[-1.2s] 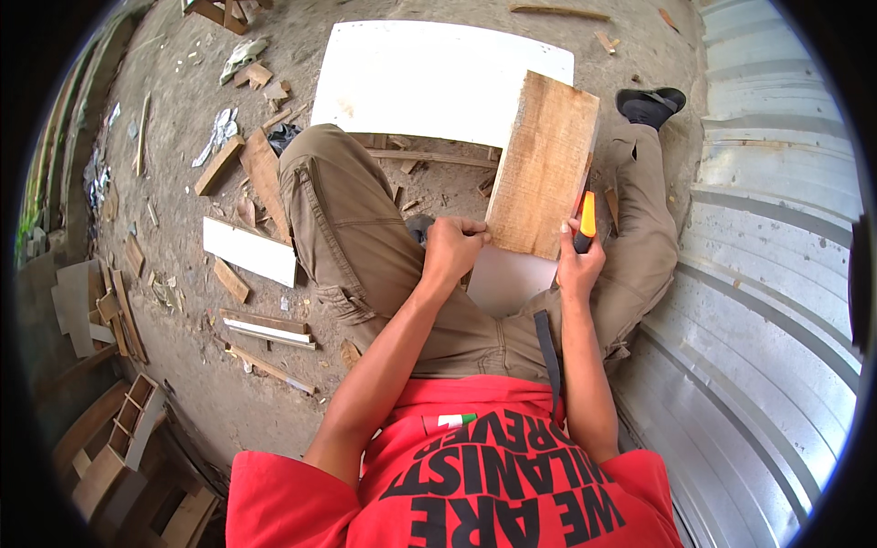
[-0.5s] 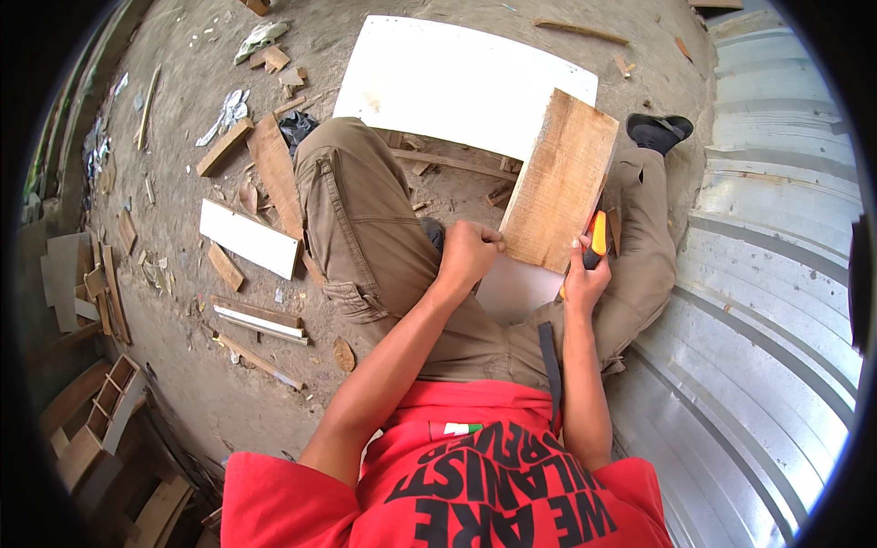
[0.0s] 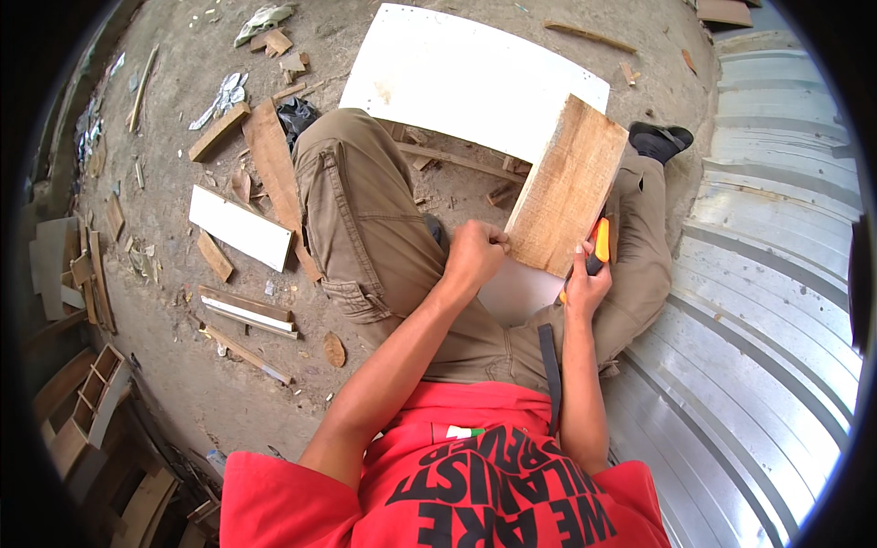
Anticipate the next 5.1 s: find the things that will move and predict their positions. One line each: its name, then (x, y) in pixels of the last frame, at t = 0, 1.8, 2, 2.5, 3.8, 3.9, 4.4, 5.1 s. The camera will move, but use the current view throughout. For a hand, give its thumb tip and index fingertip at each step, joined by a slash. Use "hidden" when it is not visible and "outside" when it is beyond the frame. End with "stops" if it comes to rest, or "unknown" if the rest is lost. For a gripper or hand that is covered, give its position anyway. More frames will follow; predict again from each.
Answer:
brown wooden plank: (566, 186) (550, 177) (554, 177) (564, 186) (549, 219) (548, 218) (553, 208) (550, 196)
hand saw with orange and black handle: (602, 238) (596, 227) (596, 228) (600, 230) (608, 226) (600, 225) (602, 213) (606, 208)
left hand: (506, 246)/(503, 237) (478, 239)/(473, 217) (495, 235)/(490, 198) (503, 235)/(503, 209) (529, 174)/(519, 151) (532, 173)/(522, 148) (537, 157)/(531, 135) (525, 149)/(517, 126)
right hand: (580, 246)/(584, 244) (575, 240)/(575, 242) (572, 242)/(575, 240) (578, 238)/(580, 235) (581, 239)/(588, 235) (576, 242)/(583, 239) (573, 237)/(586, 226) (576, 227)/(591, 217)

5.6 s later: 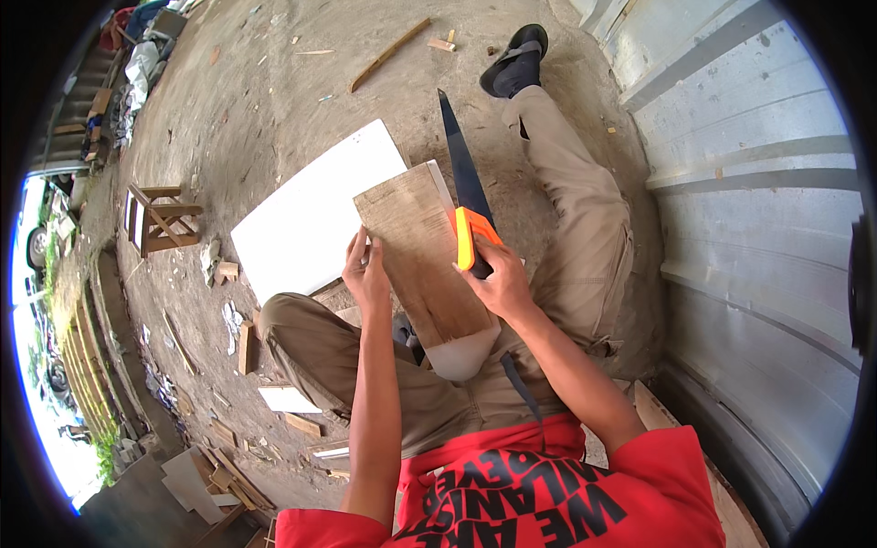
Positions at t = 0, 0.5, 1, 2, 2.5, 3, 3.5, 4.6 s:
brown wooden plank: (423, 253) (425, 253) (434, 250) (443, 245) (430, 254) stops
hand saw with orange and black handle: (471, 221) (475, 220) (477, 226) (491, 222) (479, 223) (494, 223) (487, 231) (486, 231)
thin white panel: (462, 355) (462, 355) (466, 354) (484, 349) (469, 353) stops
left hand: (377, 240)/(362, 226) (377, 238)/(363, 225) (400, 289)/(393, 278) (467, 338)/(412, 300) (446, 348)/(405, 309) (435, 331)/(399, 307) (438, 344)/(400, 306) (435, 343)/(401, 309)
right hand: (458, 267)/(467, 246) (458, 264)/(468, 246) (463, 260)/(477, 241) (474, 255)/(488, 234) (469, 254)/(478, 242) (482, 256)/(489, 250) (478, 267)/(485, 259) (477, 267)/(486, 261)

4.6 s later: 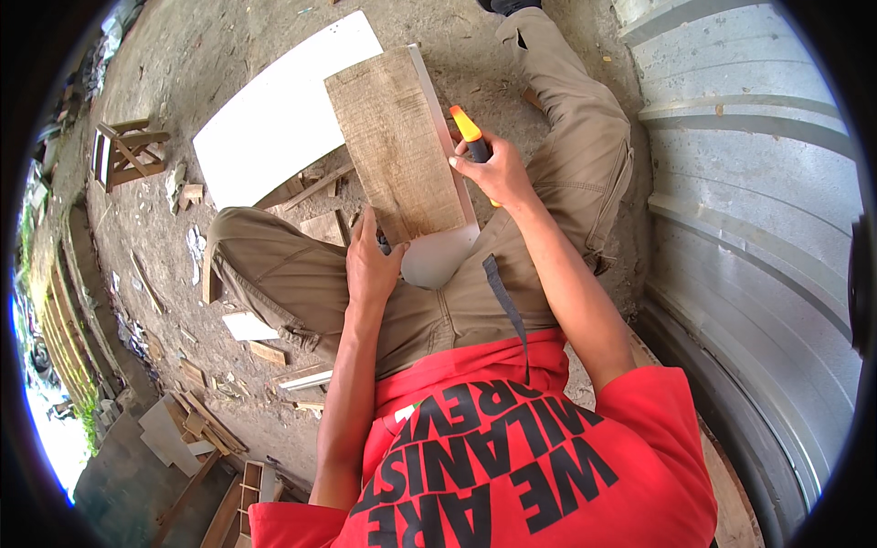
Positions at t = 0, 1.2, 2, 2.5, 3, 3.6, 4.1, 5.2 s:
brown wooden plank: (399, 145) (413, 138) (421, 134) (424, 131) (429, 131) (427, 130) (417, 139) (400, 146)
hand saw with orange and black handle: (465, 123) (475, 130) (481, 128) (481, 99) (469, 53) (467, 52) (450, 60) (454, 70)
thin white panel: (438, 258) (443, 253) (455, 248) (459, 248) (461, 250) (458, 250) (446, 255) (435, 258)
left hand: (403, 246)/(366, 208) (376, 166)/(391, 176) (390, 163)/(406, 182) (395, 164)/(409, 185) (397, 167)/(408, 185) (396, 166)/(408, 184) (388, 169)/(403, 185) (366, 138)/(379, 182)
right hand: (452, 161)/(463, 155) (456, 158)/(474, 158) (466, 154)/(480, 154) (470, 122)/(480, 119) (462, 76)/(470, 76) (458, 74)/(468, 77) (430, 88)/(457, 85) (432, 93)/(455, 100)

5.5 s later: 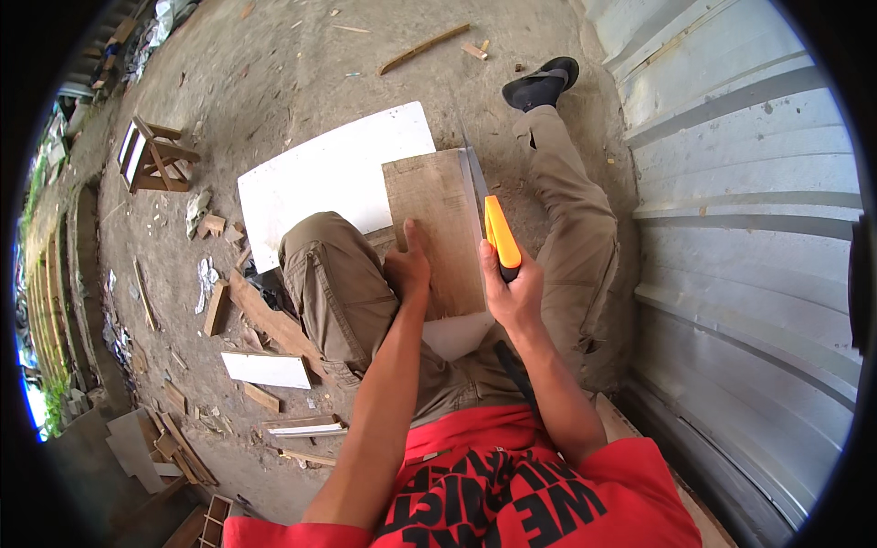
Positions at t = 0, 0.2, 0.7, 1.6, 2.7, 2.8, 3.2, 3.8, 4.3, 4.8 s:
hand saw with orange and black handle: (496, 219) (498, 228) (500, 275) (512, 300) (489, 175) (491, 205) (482, 174) (512, 293) stops
right hand: (482, 245)/(487, 253) (484, 255)/(491, 268) (488, 301)/(492, 310) (501, 327)/(501, 333) (482, 219)/(487, 244) (483, 247)/(488, 268) (473, 212)/(482, 237) (503, 338)/(503, 350) (503, 329)/(500, 342) (506, 334)/(499, 327)

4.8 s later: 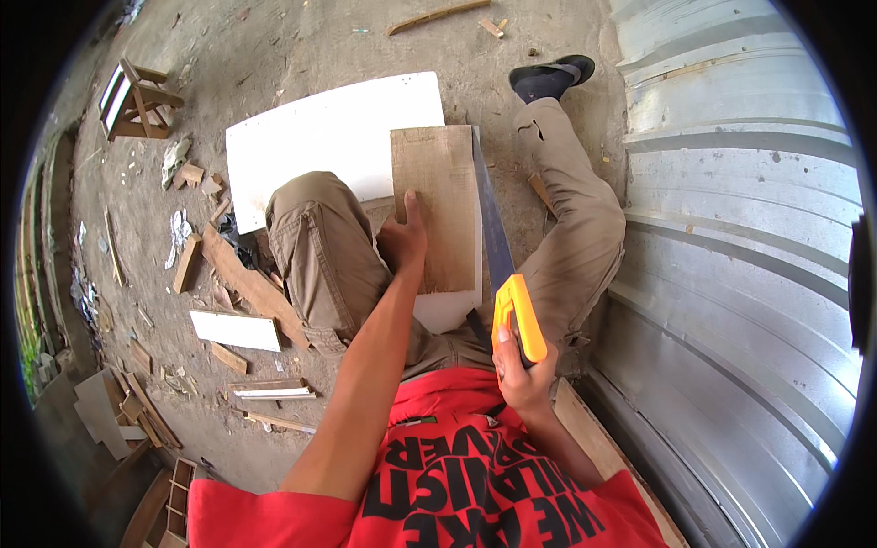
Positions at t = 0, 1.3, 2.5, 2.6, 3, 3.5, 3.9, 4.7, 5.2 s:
brown wooden plank: (436, 208) (430, 205) (440, 204) (439, 204) (447, 204) (441, 203) (444, 203) stops
hand saw with orange and black handle: (513, 289) (493, 200) (552, 126) (598, 132) (517, 185) (491, 185) (497, 185) stops
left hand: (412, 194)/(404, 219) (410, 188)/(403, 222) (416, 185)/(406, 222) (416, 185)/(407, 222) (411, 193)/(389, 181) (406, 197)/(391, 177) (410, 193)/(399, 173) (416, 193)/(406, 173) (413, 194)/(402, 182)
right hand: (502, 323)/(495, 314) (479, 239)/(480, 258) (534, 142)/(529, 169) (567, 151)/(559, 182) (495, 198)/(500, 202) (474, 201)/(478, 202) (477, 199)/(486, 201) (487, 193)/(498, 182) (481, 196)/(491, 197)

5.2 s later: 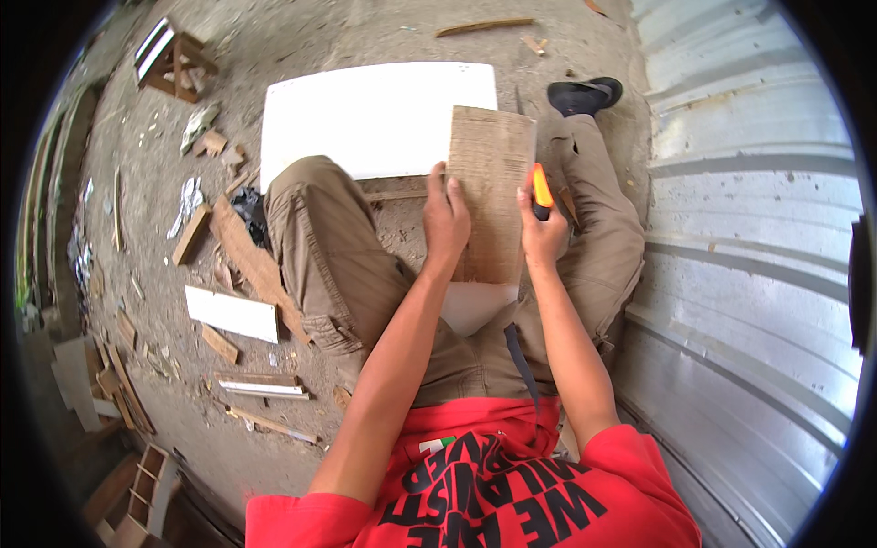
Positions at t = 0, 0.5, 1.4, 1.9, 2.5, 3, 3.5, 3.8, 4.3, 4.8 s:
hand saw with orange and black handle: (540, 184) (529, 183) (532, 180) (533, 185) (527, 199) (533, 187) (543, 183) stops
left hand: (455, 179)/(442, 169) (453, 170)/(436, 210) (495, 199)/(484, 162) (499, 195)/(493, 155) (490, 213)/(480, 169) (451, 192)/(436, 170) (423, 201)/(450, 189) (441, 204)/(446, 190) (467, 216)/(444, 190) (469, 216)/(446, 187)
right hand: (522, 192)/(528, 197) (514, 190)/(514, 194) (514, 182)/(520, 193) (515, 190)/(523, 203) (511, 207)/(522, 206) (518, 192)/(526, 202) (528, 191)/(534, 197) (526, 188)/(533, 197) stops

